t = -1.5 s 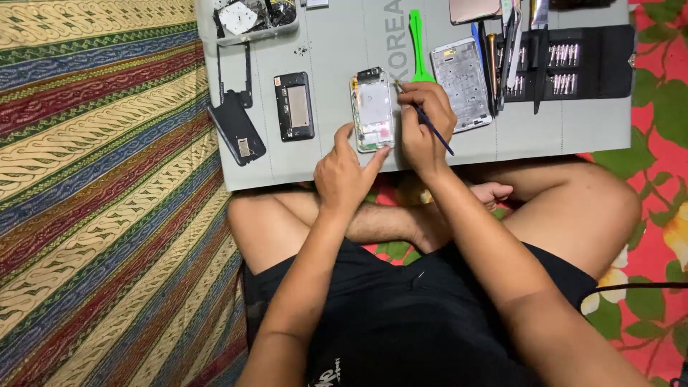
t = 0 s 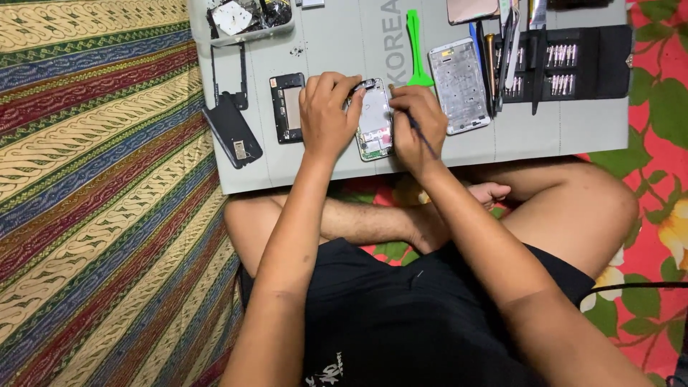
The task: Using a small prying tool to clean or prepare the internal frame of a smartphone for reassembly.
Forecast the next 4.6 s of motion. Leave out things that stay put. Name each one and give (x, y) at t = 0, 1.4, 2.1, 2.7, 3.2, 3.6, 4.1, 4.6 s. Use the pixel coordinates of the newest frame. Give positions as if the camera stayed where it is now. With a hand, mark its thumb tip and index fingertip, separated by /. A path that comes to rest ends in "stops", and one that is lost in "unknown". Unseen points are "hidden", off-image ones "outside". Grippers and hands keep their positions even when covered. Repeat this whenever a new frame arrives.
thin dark blue brush: (415, 125) (388, 133) (411, 129) (413, 116) (407, 119) (408, 121) (413, 121) (414, 120)
left hand: (361, 91)/(360, 78) (362, 93)/(362, 78) (362, 90)/(361, 78) (338, 99)/(348, 73) (396, 167)/(350, 111) (387, 163)/(354, 109) stops
right hand: (399, 114)/(392, 107) (381, 121)/(379, 118) (400, 119)/(391, 113) (385, 119)/(387, 118) (379, 111)/(380, 107) (381, 123)/(383, 124) stops

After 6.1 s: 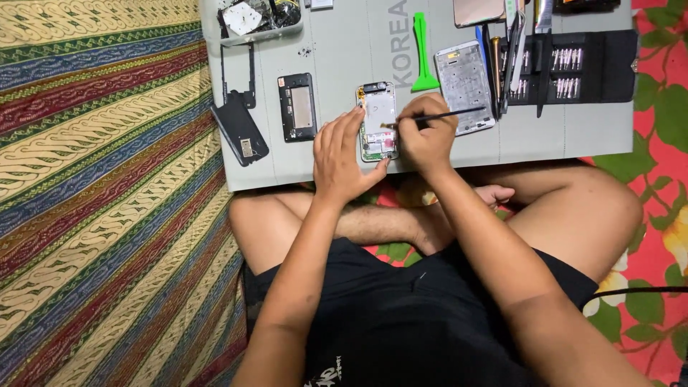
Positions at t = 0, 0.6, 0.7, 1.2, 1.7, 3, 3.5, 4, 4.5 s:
thin dark blue brush: (432, 117) (433, 120) (429, 123) (422, 123) (420, 122) (409, 124) (415, 124) (411, 126) (416, 135)
right hand: (405, 117)/(401, 120) (412, 113)/(406, 117) (406, 115)/(401, 121) (397, 110)/(396, 114) (395, 107)/(394, 106) (389, 120)/(385, 119) stops

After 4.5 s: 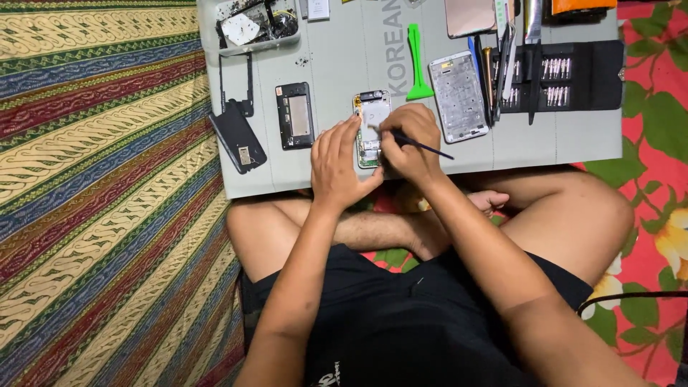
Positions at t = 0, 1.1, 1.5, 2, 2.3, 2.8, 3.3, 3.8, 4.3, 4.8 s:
right hand: (384, 128)/(383, 130) (388, 116)/(387, 113) (378, 128)/(382, 130) (380, 124)/(380, 124) (378, 135)/(381, 135) (380, 131)/(382, 133) (376, 130)/(379, 132) (377, 131)/(379, 134) (379, 124)/(382, 125) (382, 117)/(386, 119)

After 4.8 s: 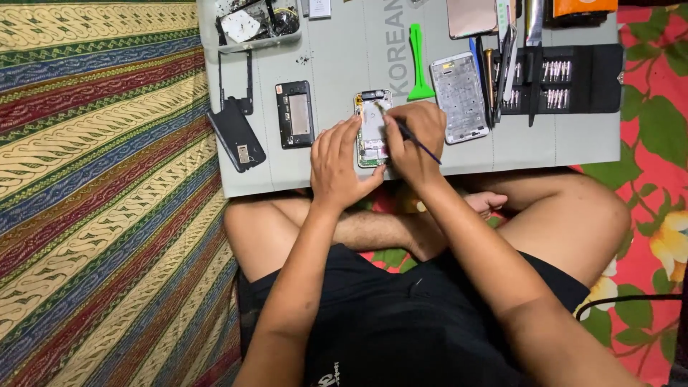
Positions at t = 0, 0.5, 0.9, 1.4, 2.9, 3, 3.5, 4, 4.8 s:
thin dark blue brush: (407, 133) (411, 136) (409, 135) (411, 136) (405, 137) (405, 148) (414, 143) (421, 145) (411, 150)
left hand: (384, 166)/(361, 117) (384, 165)/(361, 117) (384, 165)/(361, 117) (384, 166)/(362, 117) (384, 165)/(365, 133) (380, 167)/(365, 133) (383, 166)/(365, 133) (384, 165)/(366, 133) (380, 167)/(363, 124)
right hand: (385, 115)/(389, 117) (388, 115)/(391, 121) (385, 115)/(391, 121) (385, 116)/(391, 122) (386, 119)/(384, 120) (382, 130)/(381, 136) (396, 125)/(391, 129) (403, 127)/(397, 132) (388, 137)/(383, 139)

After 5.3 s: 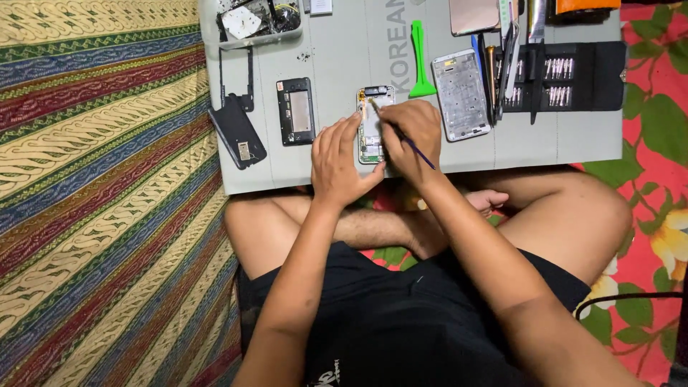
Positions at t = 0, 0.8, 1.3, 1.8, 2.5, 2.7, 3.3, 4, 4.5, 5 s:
open white smartphone frame with circuit board: (376, 124) (376, 124) (376, 124) (376, 124) (376, 124) (377, 125) (365, 132) (365, 135) (375, 136) (378, 135)
thin dark blue brush: (402, 134) (409, 141) (412, 137) (408, 139) (414, 137) (422, 136) (415, 129) (409, 129) (435, 129) (432, 130)
left hand: (382, 165)/(360, 115) (382, 164)/(363, 116) (385, 163)/(363, 119) (384, 164)/(364, 120) (385, 164)/(365, 120) (387, 162)/(365, 119) (372, 168)/(346, 124) (372, 170)/(361, 132) (375, 171)/(360, 132) (378, 170)/(368, 132)
right hand: (385, 121)/(379, 119) (388, 123)/(384, 125) (392, 118)/(390, 119) (390, 121)/(385, 123) (398, 117)/(391, 120) (410, 109)/(403, 94) (397, 110)/(398, 99) (390, 116)/(389, 105) (406, 120)/(415, 103) (409, 116)/(415, 110)

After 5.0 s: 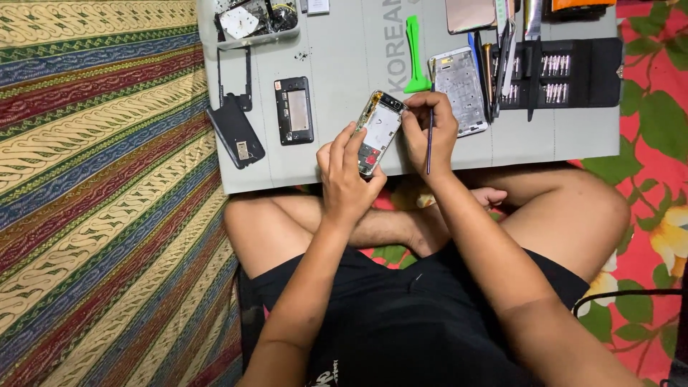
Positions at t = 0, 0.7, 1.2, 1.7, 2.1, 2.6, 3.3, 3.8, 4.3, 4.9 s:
open white smartphone frame with circuit board: (376, 132) (371, 125) (368, 117) (371, 115) (372, 118) stops
thin dark blue brush: (431, 127) (434, 107) (437, 131) (436, 126) (436, 128) (437, 128) (431, 138) (427, 139) (424, 143) (425, 135)
left hand: (376, 167)/(366, 129) (374, 160)/(356, 119) (375, 156)/(353, 115) (376, 156)/(357, 114) (377, 158)/(360, 118) stops
right hand: (408, 112)/(414, 107) (420, 115)/(434, 83) (405, 111)/(404, 103) (409, 106)/(407, 107) (408, 110)/(406, 114) (409, 109)/(407, 111) (399, 123)/(398, 127) (394, 126)/(396, 131) (391, 127)/(392, 130) (398, 119)/(396, 122)

